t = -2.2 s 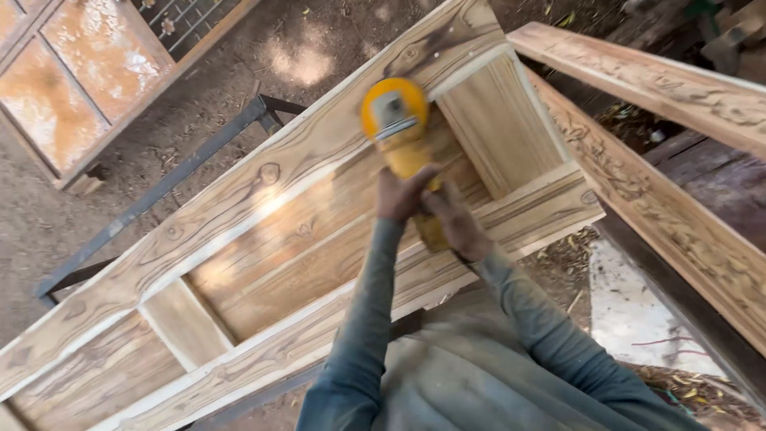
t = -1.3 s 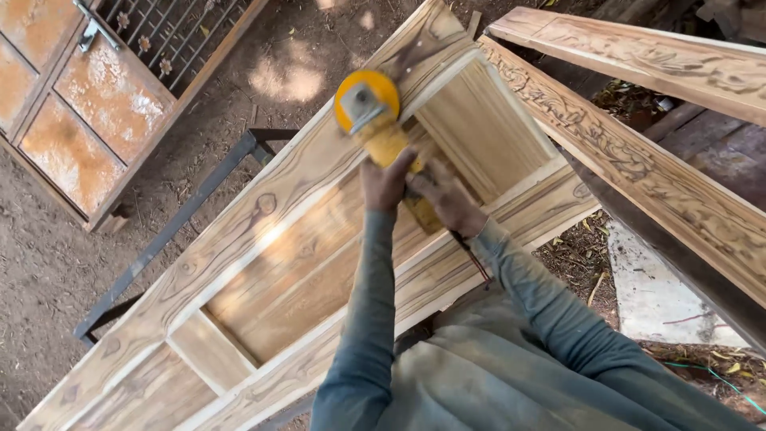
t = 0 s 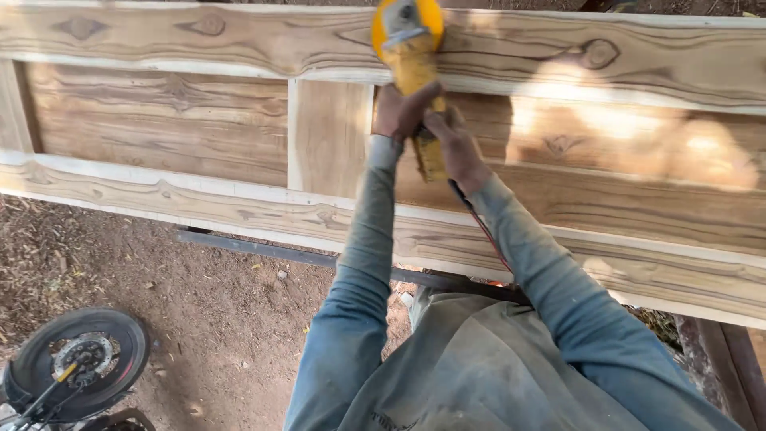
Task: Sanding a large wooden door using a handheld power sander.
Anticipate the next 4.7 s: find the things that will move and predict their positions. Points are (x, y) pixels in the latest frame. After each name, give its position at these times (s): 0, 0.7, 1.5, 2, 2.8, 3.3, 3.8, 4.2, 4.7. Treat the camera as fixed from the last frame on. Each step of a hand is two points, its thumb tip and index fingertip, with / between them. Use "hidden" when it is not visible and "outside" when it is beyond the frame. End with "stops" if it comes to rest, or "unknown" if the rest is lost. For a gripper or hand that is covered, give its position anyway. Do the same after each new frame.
yellow corded disc sander: (414, 69) (388, 104) outside outside outside (703, 362) (702, 354) (510, 325) (697, 376)
left hand: (440, 89)/(440, 89) (409, 121)/(404, 114) outside outside outside (728, 409)/(711, 382) (725, 403)/(707, 364) (546, 355)/(536, 341) (730, 430)/(717, 402)
right hand: (432, 110)/(428, 107) (415, 140)/(424, 134) outside outside outside (678, 406)/(670, 381) (692, 394)/(672, 368) (537, 371)/(536, 347) outside/(675, 407)

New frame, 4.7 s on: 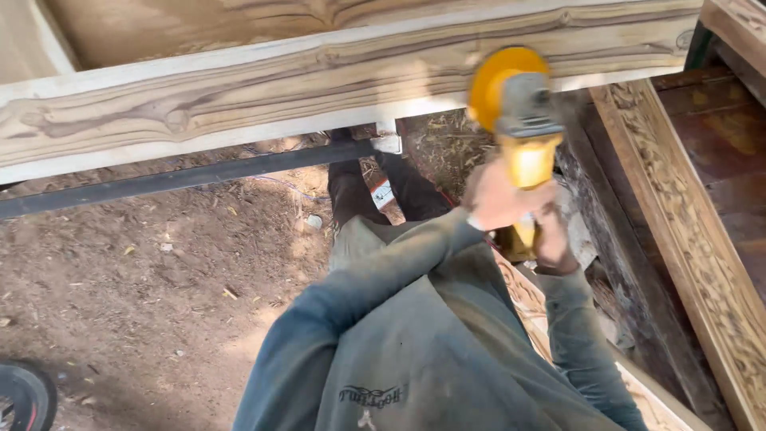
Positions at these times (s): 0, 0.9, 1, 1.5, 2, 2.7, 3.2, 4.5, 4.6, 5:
yellow corded disc sander: (525, 151) (496, 134) (560, 135) (271, 157) (71, 206) (326, 176) (183, 120) (415, 30) (465, 13) (560, 10)
left hand: (555, 187)/(544, 167) (527, 174)/(517, 148) (588, 182)/(584, 156) (304, 187)/(286, 160) (96, 202)/(102, 191) (341, 244)/(343, 220) (218, 143)/(246, 138) (459, 67)/(429, 43) (510, 58)/(478, 37) (587, 53)/(539, 41)
right hand: (532, 214)/(519, 195) (508, 192)/(500, 179) (563, 188)/(551, 182) (305, 192)/(298, 182) (112, 222)/(117, 218) (359, 220)/(347, 181) (228, 198)/(215, 136) (416, 128)/(446, 79) (453, 122)/(484, 74) (529, 101)/(550, 66)

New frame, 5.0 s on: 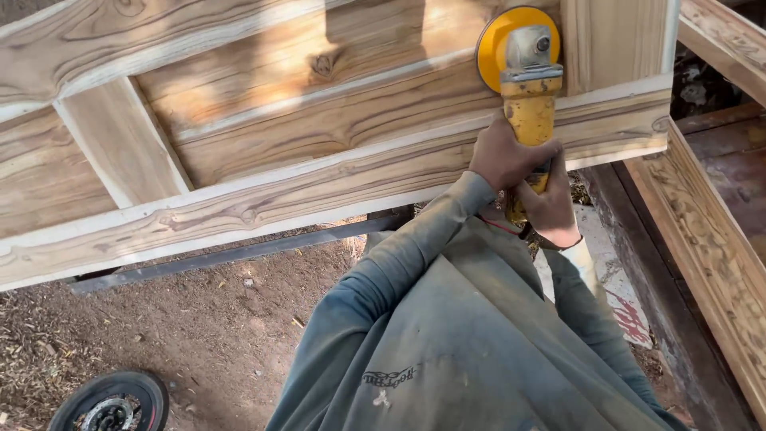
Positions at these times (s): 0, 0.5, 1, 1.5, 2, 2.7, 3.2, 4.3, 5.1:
yellow corded disc sander: (529, 108) (478, 107) (464, 127) (456, 131) (453, 132) (479, 138) (277, 173) (202, 167) (463, 112)
left hand: (552, 142)/(518, 128) (512, 140)/(486, 124) (492, 165)/(452, 141) (490, 164)/(463, 142) (484, 174)/(446, 152) (500, 175)/(457, 146) (307, 193)/(292, 181) (234, 181)/(226, 175) (484, 148)/(448, 128)
right hand: (511, 179)/(529, 148) (475, 182)/(490, 151) (457, 191)/(468, 167) (455, 202)/(471, 168) (446, 204)/(464, 178) (450, 209)/(478, 177) (305, 228)/(321, 189) (236, 220)/(248, 177) (440, 177)/(469, 152)

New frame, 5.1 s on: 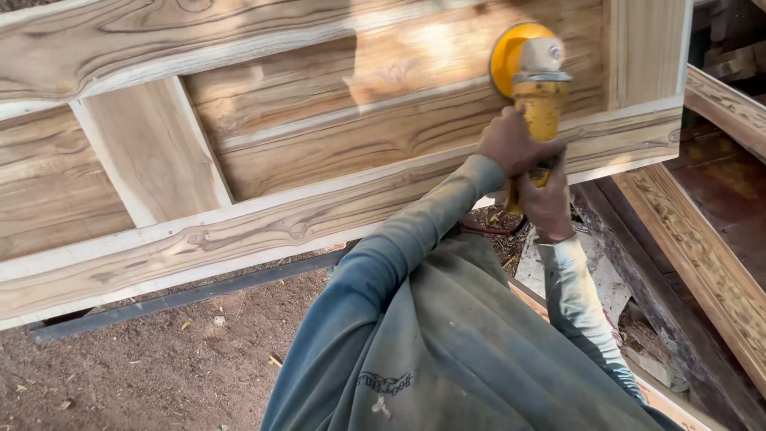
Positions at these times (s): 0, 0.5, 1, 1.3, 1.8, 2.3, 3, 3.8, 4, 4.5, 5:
yellow corded disc sander: (536, 110) (356, 130) (347, 123) (473, 89) (579, 70) (542, 91) (341, 157) (492, 143) (488, 150) (436, 240) (355, 265)
left hand: (564, 140)/(513, 127) (402, 147)/(377, 141) (393, 132)/(376, 137) (516, 113)/(488, 110) (611, 99)/(565, 92) (583, 114)/(554, 106) (386, 181)/(361, 175) (524, 180)/(484, 173) (523, 213)/(476, 185) (482, 289)/(442, 263) (412, 340)/(365, 317)
right hand: (513, 170)/(538, 147) (382, 190)/(401, 149) (381, 185)/(396, 126) (487, 166)/(505, 115) (573, 136)/(591, 108) (539, 161)/(557, 126) (367, 220)/(378, 186) (477, 219)/(483, 190) (492, 219)/(494, 188) (461, 311)/(463, 271) (408, 285)/(389, 248)

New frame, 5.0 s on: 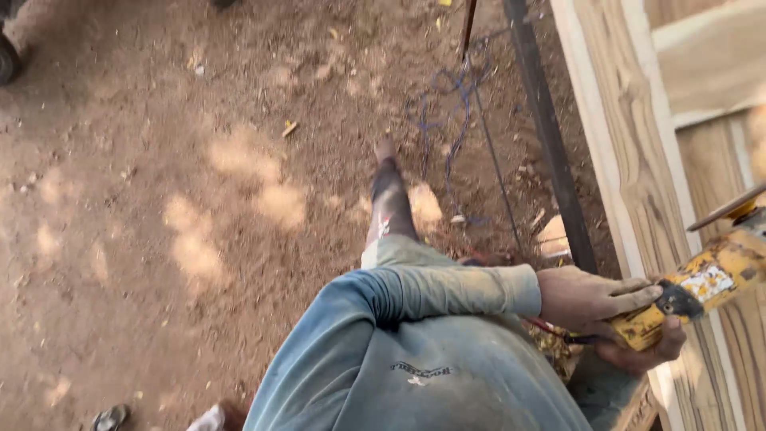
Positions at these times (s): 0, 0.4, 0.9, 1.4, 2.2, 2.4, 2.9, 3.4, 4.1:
yellow corded disc sander: (712, 273) (639, 179) (579, 51) (536, 66) outside outside outside outside outside
left hand: (611, 334)/(661, 288) (416, 131)/(439, 104) (379, 31)/outside (436, 56)/(487, 28) outside outside outside outside outside
right hand: (643, 319)/(664, 292) (593, 206)/(605, 201) (527, 89)/(530, 75) (471, 101)/(485, 91) outside outside outside outside outside

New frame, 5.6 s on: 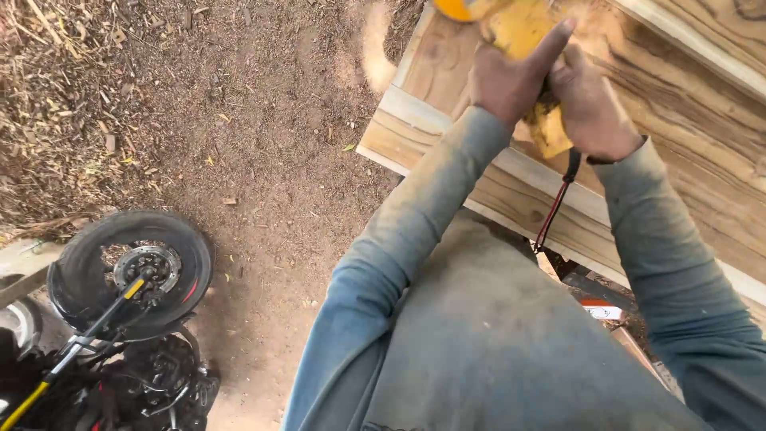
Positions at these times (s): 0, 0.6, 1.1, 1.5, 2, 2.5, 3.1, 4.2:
yellow corded disc sander: (523, 36) (458, 157) (581, 26) (723, 165) outside (702, 102) outside outside
left hand: (563, 37)/(557, 46) (501, 170)/(491, 165) (593, 69)/(586, 57) (732, 198)/(693, 180) (564, 37)/(552, 38) (713, 152)/(667, 113) (619, 12)/(603, 4) (625, 24)/outside
right hand: (552, 68)/(543, 62) (492, 205)/(495, 176) (586, 105)/(592, 93) (708, 206)/(693, 186) (534, 77)/(538, 64) (672, 158)/(673, 133) (587, 43)/(577, 49) (586, 54)/(569, 51)

